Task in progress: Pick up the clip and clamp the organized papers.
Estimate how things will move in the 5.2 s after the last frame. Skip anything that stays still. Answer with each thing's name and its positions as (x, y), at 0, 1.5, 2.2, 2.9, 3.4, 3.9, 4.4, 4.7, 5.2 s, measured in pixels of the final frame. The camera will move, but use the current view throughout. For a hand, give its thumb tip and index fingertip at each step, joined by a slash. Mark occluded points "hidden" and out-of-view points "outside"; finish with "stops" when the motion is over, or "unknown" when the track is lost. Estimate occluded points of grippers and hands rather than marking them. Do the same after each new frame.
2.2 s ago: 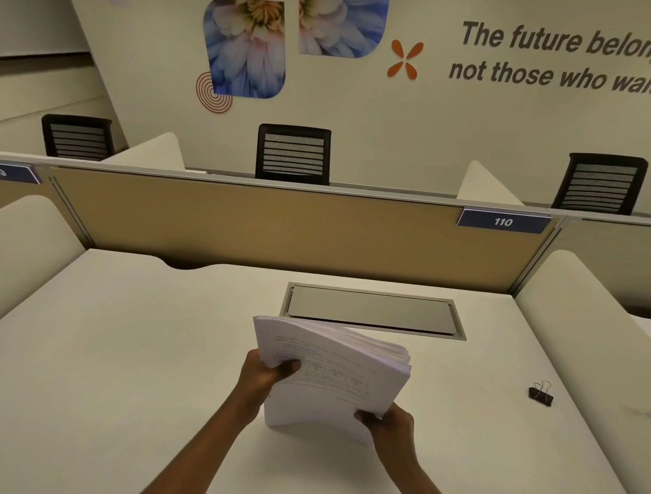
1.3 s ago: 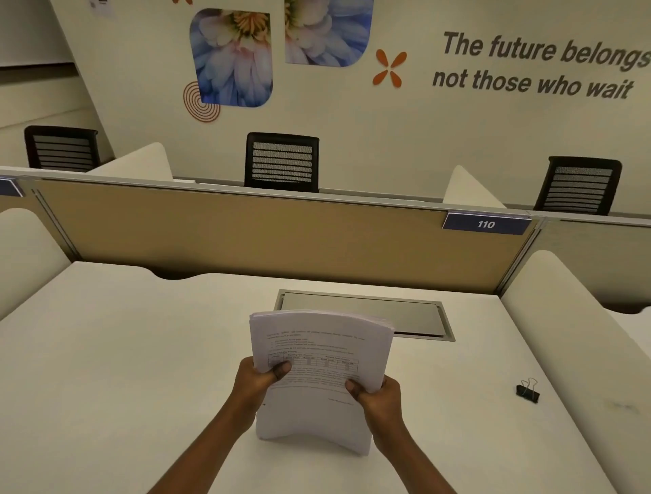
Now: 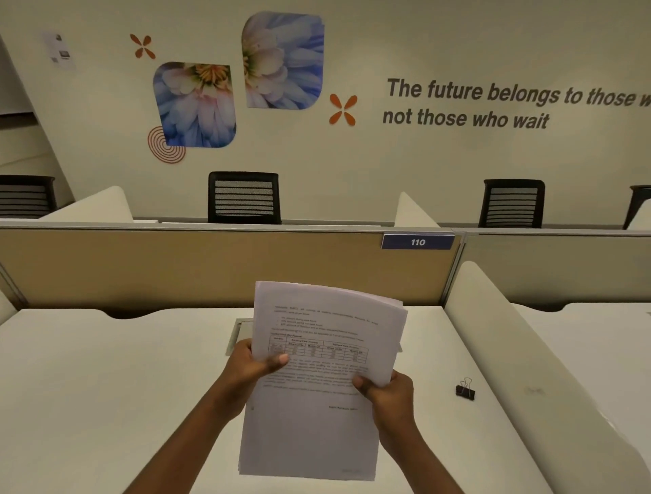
stack of printed papers: (318, 379) (359, 363) (355, 366) (351, 367) (345, 374) (324, 382) (300, 393) (291, 397) (276, 397)
black binder clip: (465, 391) hidden (459, 391) (454, 389) (430, 355) (392, 283) (273, 302) (245, 303) (224, 308)
left hand: (294, 360)/(292, 341) (341, 340)/(334, 326) (337, 342)/(329, 327) (329, 343)/(326, 328) (325, 347)/(317, 326) (293, 353)/(293, 333) (270, 360)/(271, 339) (261, 362)/(261, 342) (245, 364)/(248, 341)
right hand: (349, 381)/(354, 371) (443, 380)/(448, 369) (463, 388)/(467, 386) (459, 389)/(462, 391) (429, 352)/(435, 342) (392, 294)/(400, 266) (286, 309)/(282, 275) (268, 299)/(257, 277) (246, 311)/(241, 297)

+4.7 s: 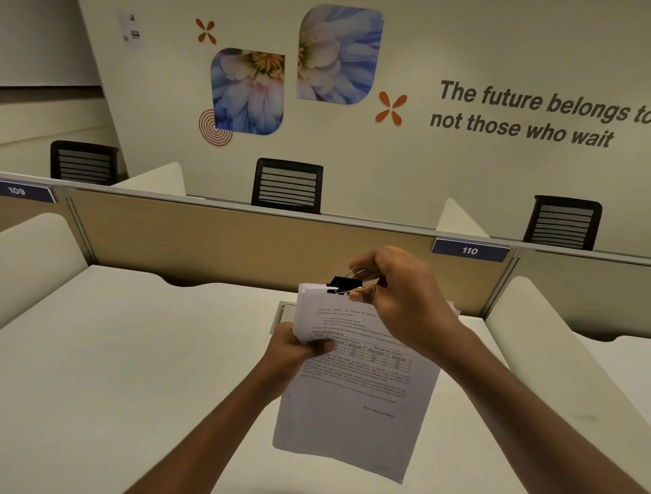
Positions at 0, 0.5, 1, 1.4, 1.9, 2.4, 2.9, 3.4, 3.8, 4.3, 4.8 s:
stack of printed papers: (358, 379) (347, 377) (346, 379) (345, 380) (352, 388) (373, 367) (419, 384) (450, 404) (481, 422) (489, 433) (494, 433)
black binder clip: (345, 284) (330, 286) (326, 288) (323, 296) (325, 297) (313, 274) (362, 285) (406, 320) (438, 348) (446, 362) (450, 360)
left hand: (331, 342)/(333, 324) (322, 341)/(323, 321) (325, 343)/(322, 325) (322, 344)/(323, 327) (329, 345)/(329, 329) (337, 335)/(333, 312) (384, 349)/(377, 331) (414, 366)/(403, 358) (434, 393)/(429, 384) (443, 404)/(434, 401) (446, 399)/(429, 388)
right hand: (358, 285)/(351, 262) (337, 292)/(336, 278) (333, 299)/(336, 285) (331, 283)/(326, 270) (318, 308)/(321, 260) (412, 345)/(439, 315) (447, 373)/(446, 359) (471, 390)/(468, 382) (499, 409)/(496, 402) (502, 419)/(511, 419) (504, 417)/(526, 422)

